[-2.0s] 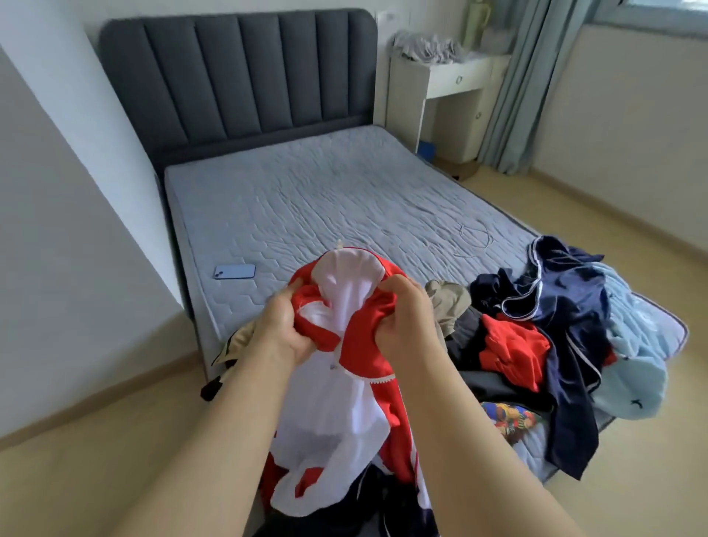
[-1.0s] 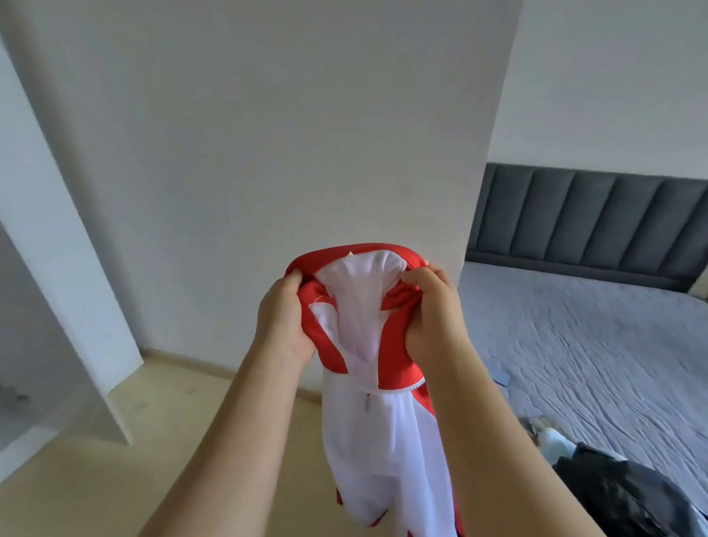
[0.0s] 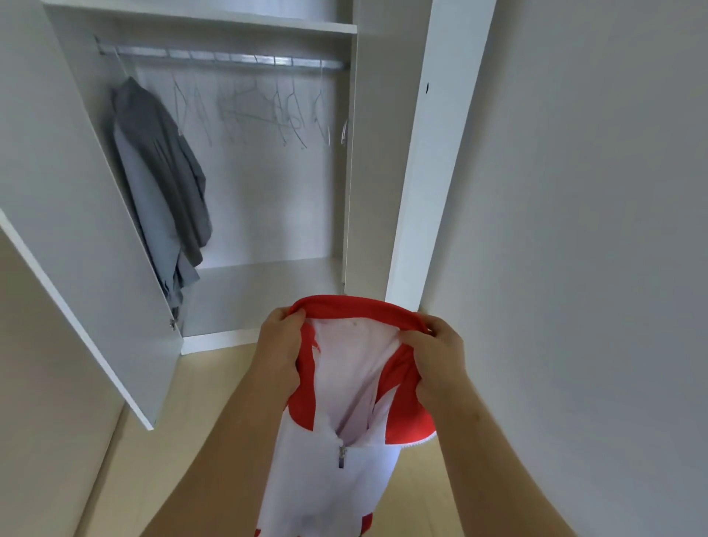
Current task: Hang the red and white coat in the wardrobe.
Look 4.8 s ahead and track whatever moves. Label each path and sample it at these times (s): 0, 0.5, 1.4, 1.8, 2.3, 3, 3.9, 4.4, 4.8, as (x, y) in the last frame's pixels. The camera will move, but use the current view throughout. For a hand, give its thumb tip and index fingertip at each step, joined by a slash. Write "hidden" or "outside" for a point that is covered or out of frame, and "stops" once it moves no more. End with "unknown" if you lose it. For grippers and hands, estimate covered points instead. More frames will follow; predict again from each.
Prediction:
red and white jacket: (348, 410) (309, 336) (195, 210) (195, 170) (175, 160) (157, 156) (196, 172) (217, 175) (230, 176)
pink hanger: (180, 111) (180, 111) (180, 111) (180, 111) (180, 111) (167, 93) (203, 124) (238, 141) (258, 146)
left hand: (298, 308)/(304, 307) (263, 278)/(252, 277) (148, 167)/(150, 168) (152, 137)/(156, 137) (145, 127)/(148, 125) (133, 120)/(137, 125) (172, 112)/(161, 102) (210, 117)/(219, 112) (223, 121)/(222, 109)
right hand: (401, 337)/(400, 312) (331, 268)/(328, 257) (223, 173)/(221, 167) (214, 146)/(212, 140) (181, 112)/(179, 108) (164, 103)/(161, 102) (215, 142)/(211, 141) (241, 152)/(241, 153) (252, 147)/(255, 149)

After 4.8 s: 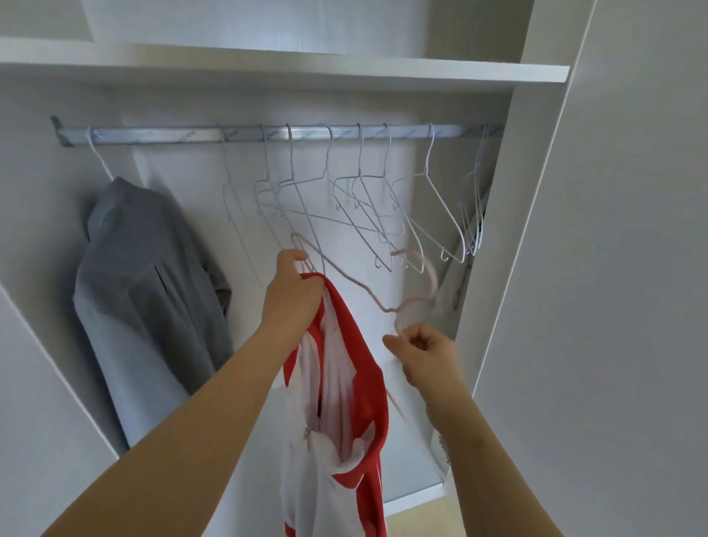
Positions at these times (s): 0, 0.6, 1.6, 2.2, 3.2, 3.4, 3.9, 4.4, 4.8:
red and white jacket: (335, 410) (297, 391) (317, 435) (299, 411) (289, 406) (297, 415) (320, 427) (303, 409) (287, 418)
pink hanger: (378, 316) (386, 326) (389, 361) (375, 267) (346, 252) (317, 270) (319, 293) (295, 280) (252, 315)
left hand: (309, 276)/(309, 252) (273, 248)/(277, 252) (357, 313)/(359, 308) (297, 216)/(294, 233) (282, 238)/(301, 248) (259, 252)/(261, 282) (279, 255)/(291, 294) (262, 247)/(271, 254) (234, 293)/(244, 293)
right hand: (383, 336)/(399, 350) (435, 326)/(443, 362) (407, 335)/(398, 354) (395, 356)/(401, 367) (388, 377)/(375, 369) (398, 336)/(383, 345) (425, 304)/(406, 312) (418, 347)/(416, 354) (421, 340)/(404, 334)

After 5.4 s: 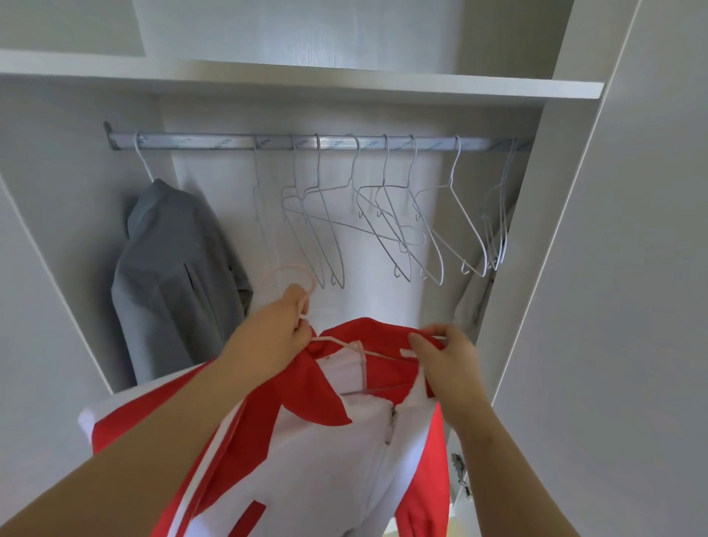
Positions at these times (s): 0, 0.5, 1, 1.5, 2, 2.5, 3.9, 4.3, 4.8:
red and white jacket: (315, 437) (343, 425) (344, 424) (338, 427) (310, 421) (270, 431) (385, 433) (396, 427) (368, 435)
pink hanger: (321, 341) (318, 319) (347, 318) (341, 312) (312, 305) (269, 307) (401, 336) (416, 342) (401, 336)
left hand: (305, 316)/(305, 310) (325, 300)/(322, 298) (319, 318)/(321, 291) (327, 291)/(332, 298) (317, 281)/(303, 300) (268, 289)/(269, 299) (303, 312)/(305, 292) (291, 290)/(307, 292) (266, 323)/(258, 313)
right hand: (413, 331)/(419, 329) (406, 311)/(407, 306) (416, 319)/(422, 350) (406, 323)/(407, 353) (471, 371)/(445, 342) (408, 375)/(418, 337) (404, 330)/(409, 333) (416, 344)/(429, 352) (401, 334)/(409, 337)

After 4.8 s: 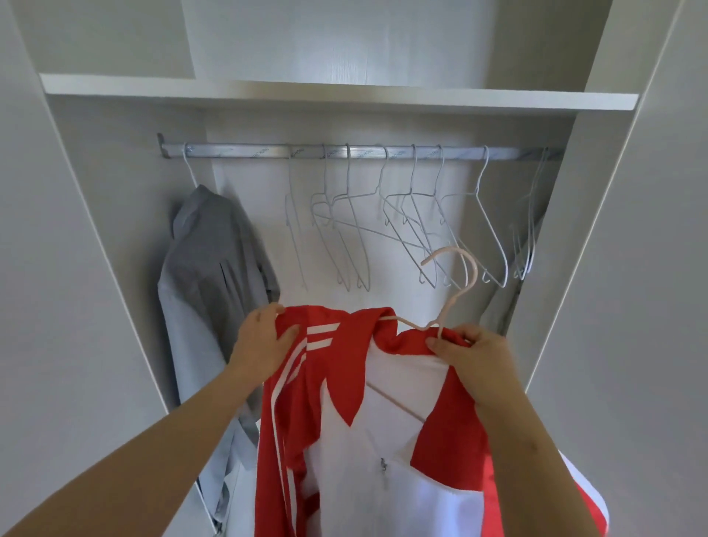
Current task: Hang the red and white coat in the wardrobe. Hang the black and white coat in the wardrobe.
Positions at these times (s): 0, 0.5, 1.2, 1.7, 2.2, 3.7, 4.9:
red and white jacket: (387, 432) (343, 391) (249, 291) (235, 268) (241, 279) hidden hidden
pink hanger: (423, 338) (374, 319) (250, 211) (235, 165) (228, 171) hidden hidden
left hand: (295, 321)/(287, 311) (215, 269)/(229, 270) (207, 222)/(218, 220) (196, 212)/(203, 206) (201, 215)/(207, 211) outside unknown
right hand: (422, 336)/(430, 340) (373, 325)/(382, 335) (262, 231)/(253, 223) (237, 192)/(234, 185) (235, 214)/(229, 197) outside unknown

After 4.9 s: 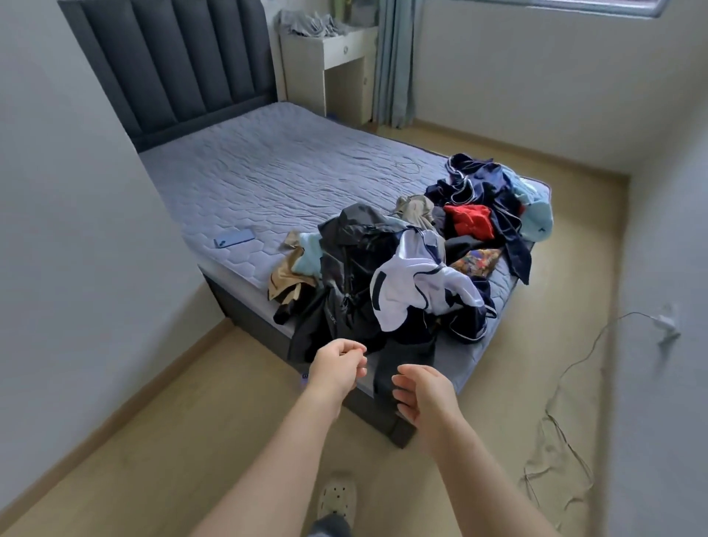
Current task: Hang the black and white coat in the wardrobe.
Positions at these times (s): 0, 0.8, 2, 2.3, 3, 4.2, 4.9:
black and white jacket: (423, 282) (423, 282) (416, 267) (388, 245) (285, 337) outside hidden
left hand: (356, 349)/(368, 348) (415, 241)/(423, 237) (422, 202)/(428, 209) (388, 183)/(396, 186) (196, 316)/(199, 303) unknown
right hand: (400, 370)/(397, 369) (453, 257)/(453, 253) (451, 239)/(451, 229) (426, 207)/(427, 207) (232, 253)/(229, 241) unknown

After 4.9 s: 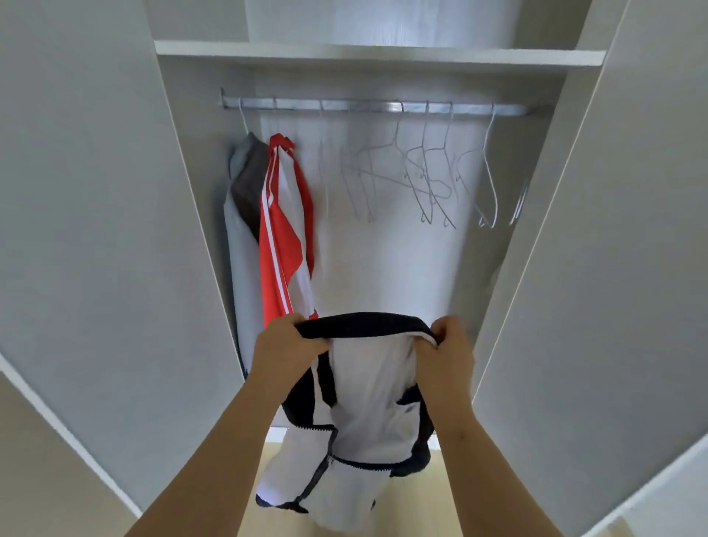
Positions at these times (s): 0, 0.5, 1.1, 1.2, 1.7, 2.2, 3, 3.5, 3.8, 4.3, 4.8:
black and white jacket: (354, 415) (317, 286) (315, 239) (310, 234) (283, 222) (285, 232) (366, 272) (404, 301) (391, 289) (348, 266) (372, 264)
white hanger: (324, 172) (324, 172) (324, 172) (324, 172) (322, 167) (320, 180) (392, 246) (428, 261) (440, 254) (413, 260) (405, 278)
left hand: (325, 335)/(319, 332) (285, 222)/(290, 213) (277, 187)/(283, 181) (274, 184)/(279, 179) (267, 175)/(268, 173) (273, 186)/(274, 184) (359, 214)/(377, 199) (386, 215)/(386, 201) (379, 204)/(381, 200) (349, 177)/(353, 184) (399, 204)/(397, 206)
right hand: (428, 340)/(429, 337) (338, 252)/(344, 249) (326, 183)/(325, 184) (323, 183)/(325, 183) (316, 172)/(311, 174) (315, 192)/(321, 197) (400, 263)/(421, 268) (426, 258)/(448, 267) (441, 243)/(443, 260) (439, 243)/(454, 266) (416, 247)/(430, 264)

